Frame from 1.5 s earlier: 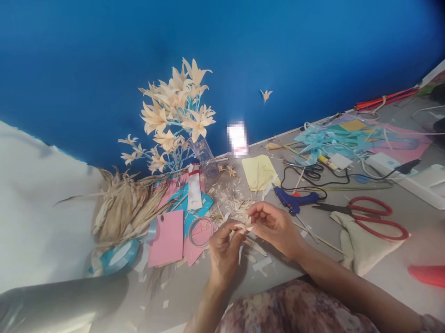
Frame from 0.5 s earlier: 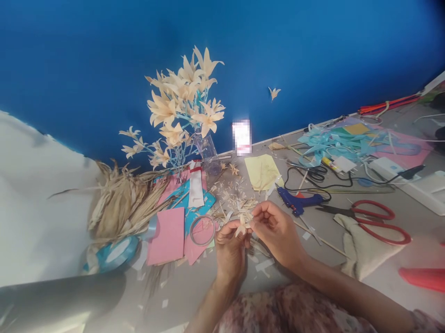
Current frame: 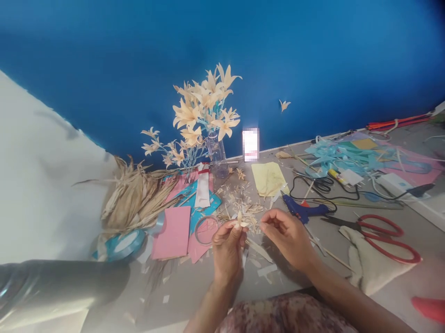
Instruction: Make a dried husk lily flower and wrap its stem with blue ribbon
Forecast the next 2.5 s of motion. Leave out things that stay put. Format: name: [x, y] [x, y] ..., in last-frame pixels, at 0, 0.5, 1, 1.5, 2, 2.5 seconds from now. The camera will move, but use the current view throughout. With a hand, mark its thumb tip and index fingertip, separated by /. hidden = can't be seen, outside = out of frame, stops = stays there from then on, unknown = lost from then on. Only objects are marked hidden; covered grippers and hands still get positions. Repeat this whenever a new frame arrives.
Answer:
small dried husk lily flower: [240, 223] [247, 235] [259, 251] [261, 252] [247, 236] [244, 237]
left hand: [242, 225]/[241, 229] [247, 236]/[249, 243] [258, 248]/[261, 253] [261, 251]/[259, 255] [247, 234]/[246, 241] [243, 236]/[244, 238]
right hand: [262, 224]/[262, 226] [256, 227]/[253, 217] [253, 242]/[246, 230] [256, 242]/[252, 229] [266, 215]/[267, 218] [259, 236]/[260, 238]

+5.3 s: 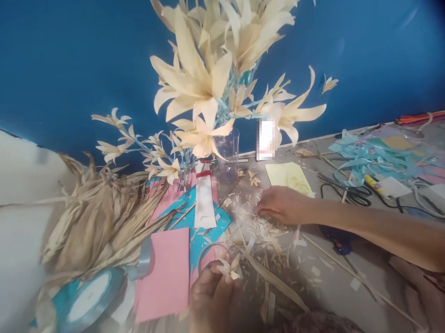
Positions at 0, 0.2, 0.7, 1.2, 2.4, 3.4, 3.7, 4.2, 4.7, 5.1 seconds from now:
small dried husk lily flower: [230, 269] [229, 271] [225, 277] [233, 313] [268, 325] outside outside [256, 324] [255, 325] [293, 316]
small dried husk petal: hidden hidden hidden hidden hidden hidden hidden hidden [304, 323] [316, 308]
left hand: [234, 271]/[226, 277] [230, 271]/[224, 276] [235, 278]/[227, 282] [247, 325]/[236, 322] [272, 332]/[261, 324] outside outside outside/[253, 327] outside outside/[298, 316]
right hand: [261, 212]/[261, 215] [279, 207]/[283, 210] [359, 258]/[365, 278] [357, 279]/[357, 291] [294, 314]/[289, 320] outside outside [306, 324]/[303, 328] [305, 318]/[309, 308] [332, 316]/[320, 290]

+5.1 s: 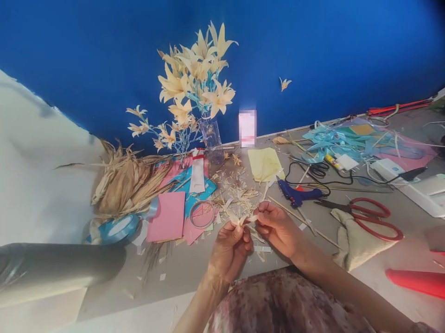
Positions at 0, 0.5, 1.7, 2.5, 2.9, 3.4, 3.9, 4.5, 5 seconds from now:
small dried husk lily flower: [238, 222] [252, 225] [259, 208] [261, 200] [262, 200] [267, 204] [270, 206] [268, 205] [252, 195]
blue hot glue gun: [295, 195] [295, 195] [291, 192] [301, 186] [302, 193] [303, 206] [303, 207] [299, 198] [293, 189]
small dried husk petal: [252, 218] [258, 229] hidden hidden hidden hidden hidden hidden hidden
left hand: [243, 226]/[243, 226] [253, 222]/[247, 228] [258, 210]/[257, 215] [258, 199]/[257, 203] [260, 200]/[260, 203] [265, 204]/[267, 207] [266, 206]/[268, 208] [267, 206]/[267, 208] [258, 198]/[254, 203]
right hand: [258, 217]/[260, 213] [265, 228]/[265, 223] [302, 202]/[287, 191] [308, 191]/[298, 179] [302, 203]/[297, 196] [296, 213]/[302, 214] [296, 215]/[303, 217] [295, 202]/[297, 202] [304, 192]/[292, 185]

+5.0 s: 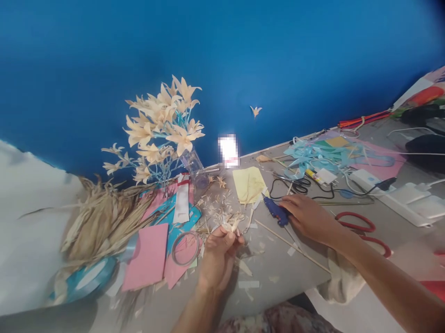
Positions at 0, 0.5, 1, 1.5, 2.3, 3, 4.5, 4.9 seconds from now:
small dried husk lily flower: [230, 228] [241, 242] [244, 239] [244, 241] [244, 241] [233, 253] [234, 250] [238, 249]
left hand: [235, 232]/[233, 236] [240, 244]/[236, 247] [245, 244]/[243, 247] [247, 248]/[245, 247] [246, 248]/[243, 249] [233, 251]/[235, 254] [236, 260]/[231, 252] [238, 262]/[235, 255]
right hand: [288, 213]/[277, 207] [254, 243]/[244, 249] [260, 230]/[260, 234] [251, 236]/[252, 240] [251, 241]/[249, 246] [266, 247]/[269, 259] [238, 259]/[240, 264] [240, 259]/[248, 268]

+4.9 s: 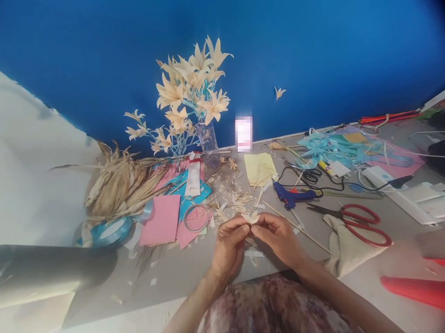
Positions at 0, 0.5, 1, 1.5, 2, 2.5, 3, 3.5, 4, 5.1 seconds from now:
small dried husk lily flower: [250, 219] [243, 226] [214, 202] [210, 201] [215, 201] [227, 203] [228, 208] [224, 205] [221, 200] [188, 190]
left hand: [251, 229]/[248, 224] [244, 225]/[242, 230] [214, 201]/[215, 207] [210, 199]/[209, 207] [217, 202]/[214, 205] [225, 205]/[226, 206] [228, 207]/[230, 209] [224, 204]/[226, 206] [221, 199]/[219, 209] [191, 193]/[191, 199]
right hand: [252, 228]/[257, 236] [257, 232]/[255, 238] [234, 234]/[239, 241] [229, 237]/[230, 246] [230, 235]/[233, 243] [236, 201]/[234, 201] [235, 205]/[235, 210] [238, 192]/[240, 202] [237, 200]/[240, 210] [262, 200]/[259, 207]

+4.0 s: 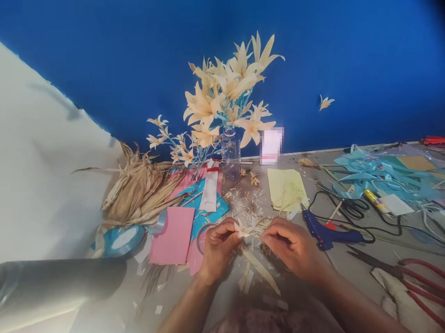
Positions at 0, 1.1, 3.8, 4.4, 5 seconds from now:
small dried husk lily flower: [245, 231] [208, 215] outside outside outside
left hand: [246, 231]/[242, 242] [212, 220]/[211, 226] outside outside outside
right hand: [266, 235]/[267, 248] [297, 239]/[290, 246] [343, 289]/[327, 278] [347, 289]/[332, 286] [320, 302]/[316, 300]

